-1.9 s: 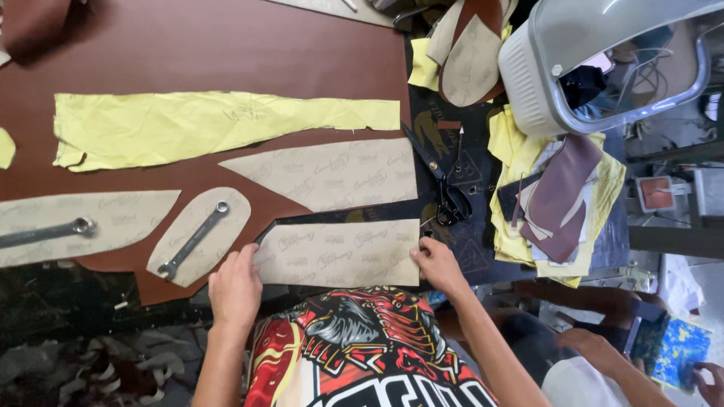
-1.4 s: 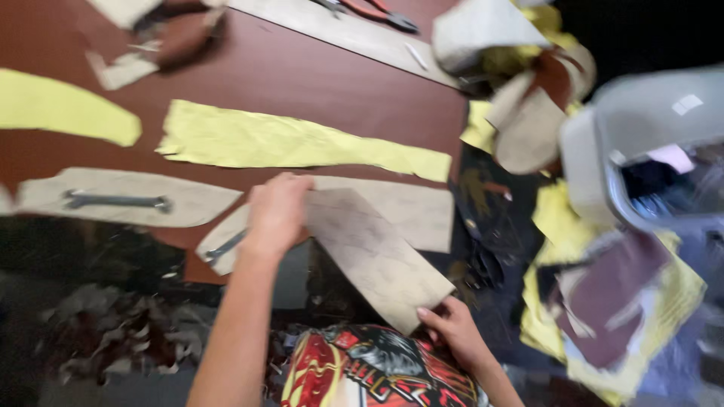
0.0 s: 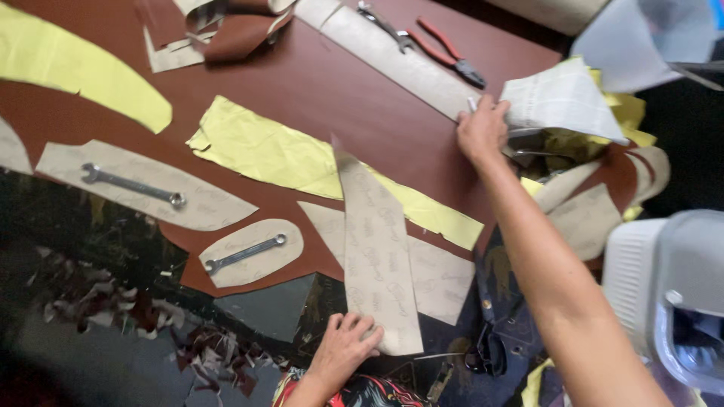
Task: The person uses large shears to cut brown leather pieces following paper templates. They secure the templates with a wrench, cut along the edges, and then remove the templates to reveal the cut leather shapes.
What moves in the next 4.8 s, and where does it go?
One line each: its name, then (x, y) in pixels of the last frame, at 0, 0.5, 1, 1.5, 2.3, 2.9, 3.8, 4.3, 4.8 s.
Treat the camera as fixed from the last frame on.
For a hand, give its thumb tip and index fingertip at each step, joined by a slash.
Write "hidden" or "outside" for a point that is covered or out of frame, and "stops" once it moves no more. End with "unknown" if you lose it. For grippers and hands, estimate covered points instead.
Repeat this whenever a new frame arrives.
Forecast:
long pointed beige-backed template: (376, 254) (378, 225) (371, 217) (382, 216) (382, 216) (382, 216) (381, 210) (372, 203) (384, 250)
long brown leather piece: hidden hidden (382, 318) (382, 318) (382, 318) (382, 318) (382, 318) (382, 318) (423, 284)
small white marking pen: (472, 105) (460, 201) outside outside outside outside outside hidden hidden
left hand: (376, 354)/(380, 331) (387, 269)/(387, 266) (359, 217)/(354, 198) (378, 351)/(385, 309) (377, 352)/(386, 306) (379, 348)/(392, 302) (360, 244)/(362, 221) (365, 231)/(362, 223) (361, 283)/(349, 258)
right hand: (464, 116)/(484, 103) (479, 195)/(476, 185) (431, 339)/(430, 328) (394, 343)/(394, 333) (394, 341)/(395, 333) (394, 352)/(393, 343) (436, 354)/(438, 336) (450, 342)/(448, 338) (425, 319)/(439, 308)

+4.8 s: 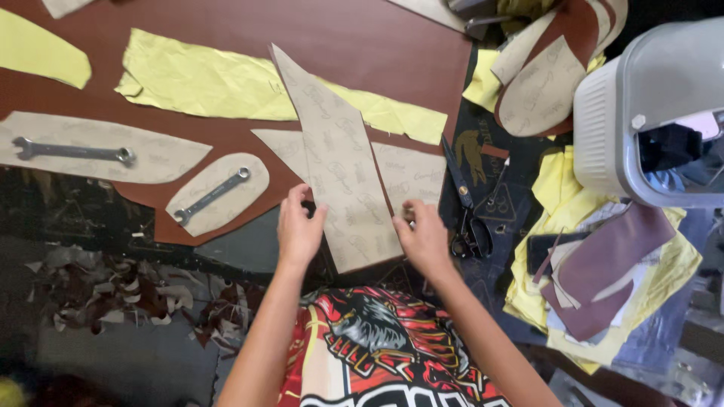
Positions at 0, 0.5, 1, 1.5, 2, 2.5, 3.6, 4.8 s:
long pointed beige-backed template: (339, 170) (342, 177) (372, 164) outside stops
long brown leather piece: (379, 181) (317, 94) hidden hidden hidden hidden hidden hidden
large black shears: (465, 203) (465, 203) (465, 203) (452, 177) (479, 172) (482, 186) (515, 185) (301, 285)
left hand: (324, 207)/(305, 187) (331, 191)/(319, 176) (351, 186)/(362, 158) (287, 134)/(277, 108) (291, 242)/(293, 228) (256, 259)/(258, 247) (226, 248)/(225, 246) (241, 257)/(247, 263)
right hand: (397, 220)/(407, 206) (375, 233)/(378, 220) (424, 222)/(439, 162) (448, 203)/(459, 185) (469, 187)/(485, 184) (520, 191)/(526, 188) (517, 235)/(518, 218) (327, 326)/(324, 307)

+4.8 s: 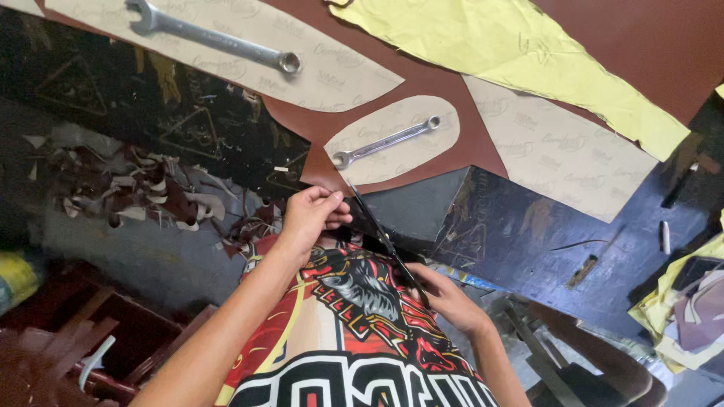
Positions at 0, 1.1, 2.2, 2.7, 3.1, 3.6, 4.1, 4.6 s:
large black shears: (385, 240) (369, 227) (376, 234) (448, 217) (394, 219) (289, 240) (245, 244) (226, 235)
left hand: (337, 194)/(338, 200) (336, 200)/(337, 207) (329, 207)/(329, 213) (290, 168)/(292, 157) (352, 165)/(395, 153) (306, 166)/(351, 147) (308, 157)/(358, 139) (308, 174)/(359, 162)
right hand: (412, 293)/(403, 269) (392, 278)/(384, 259) (407, 282)/(397, 264) (452, 260)/(433, 243) (386, 259)/(373, 238) (262, 268)/(260, 250) (220, 274)/(217, 251) (198, 276)/(192, 253)

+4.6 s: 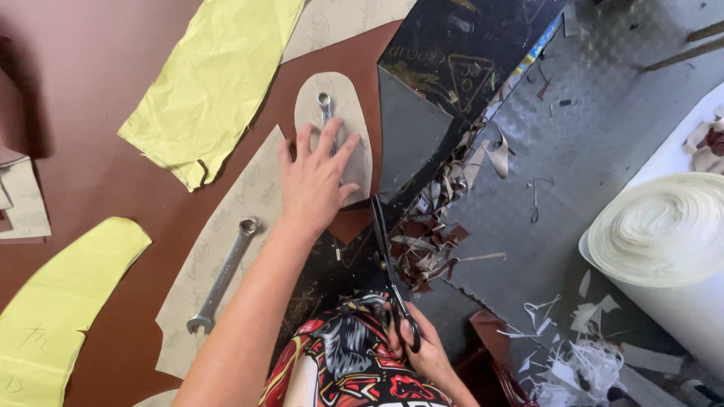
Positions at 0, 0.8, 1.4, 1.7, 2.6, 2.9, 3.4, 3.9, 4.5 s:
large black shears: (387, 269) (374, 267) (377, 270) (372, 266) (372, 251) (376, 244) (387, 224) (399, 199) (399, 183)
left hand: (351, 194)/(355, 137) (353, 180)/(359, 138) (354, 184)/(360, 140) (353, 184)/(358, 141) (354, 186)/(354, 139) (352, 187)/(352, 137) (353, 181)/(350, 122) (364, 176)/(352, 95) (364, 164)/(349, 91)
right hand: (401, 319)/(385, 306) (378, 321)/(367, 305) (381, 323)/(369, 309) (371, 319)/(363, 302) (371, 303)/(365, 287) (377, 293)/(368, 281) (396, 273)/(386, 259) (410, 248)/(400, 235) (411, 228)/(400, 216)

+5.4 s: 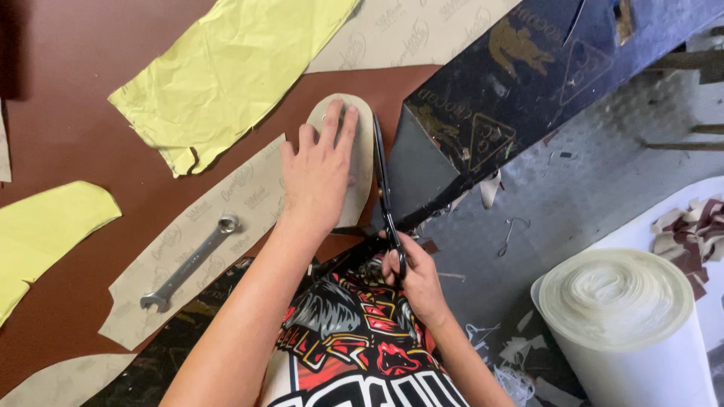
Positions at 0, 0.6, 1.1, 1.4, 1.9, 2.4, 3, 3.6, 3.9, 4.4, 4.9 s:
large black shears: (384, 198) (399, 172) (429, 135) (433, 104) (442, 41) (426, 3) outside outside outside outside outside
left hand: (344, 185)/(348, 111) (326, 164)/(341, 102) (334, 150)/(340, 86) (340, 139)/(339, 79) (348, 124)/(339, 67) (351, 105)/(339, 60) (369, 109)/(357, 66) (385, 124)/(370, 91) (372, 157)/(341, 129) (371, 157)/(339, 144) (379, 159)/(346, 141)
right hand: (389, 251)/(381, 236) (423, 223)/(409, 209) (479, 182)/(454, 167) (494, 137)/(465, 130) (521, 52)/(494, 57) outside/(492, 8) outside outside outside outside outside

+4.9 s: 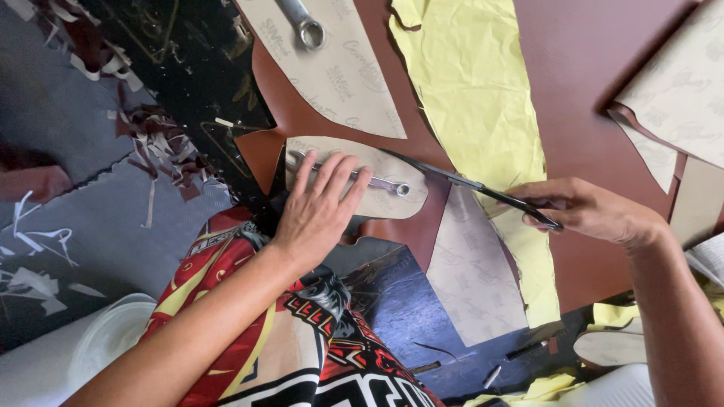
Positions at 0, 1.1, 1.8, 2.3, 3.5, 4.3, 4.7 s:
large black shears: (469, 184) (448, 169) (445, 166) (440, 168) (399, 169) (377, 168) (483, 163)
small triangular brown leather scrap: (261, 156) (261, 156) (261, 156) (261, 156) (281, 143) (265, 151) hidden
left hand: (348, 202)/(363, 167) (361, 204)/(363, 169) (358, 205)/(368, 172) (368, 213)/(366, 175) (298, 183)/(290, 150) (250, 178)/(254, 167) (211, 154)/(214, 138)
right hand: (530, 215)/(506, 199) (517, 194)/(489, 182) (518, 185)/(491, 167) (507, 192)/(482, 177) (464, 208)/(437, 190) (435, 199)/(411, 184) (484, 225)/(472, 205)

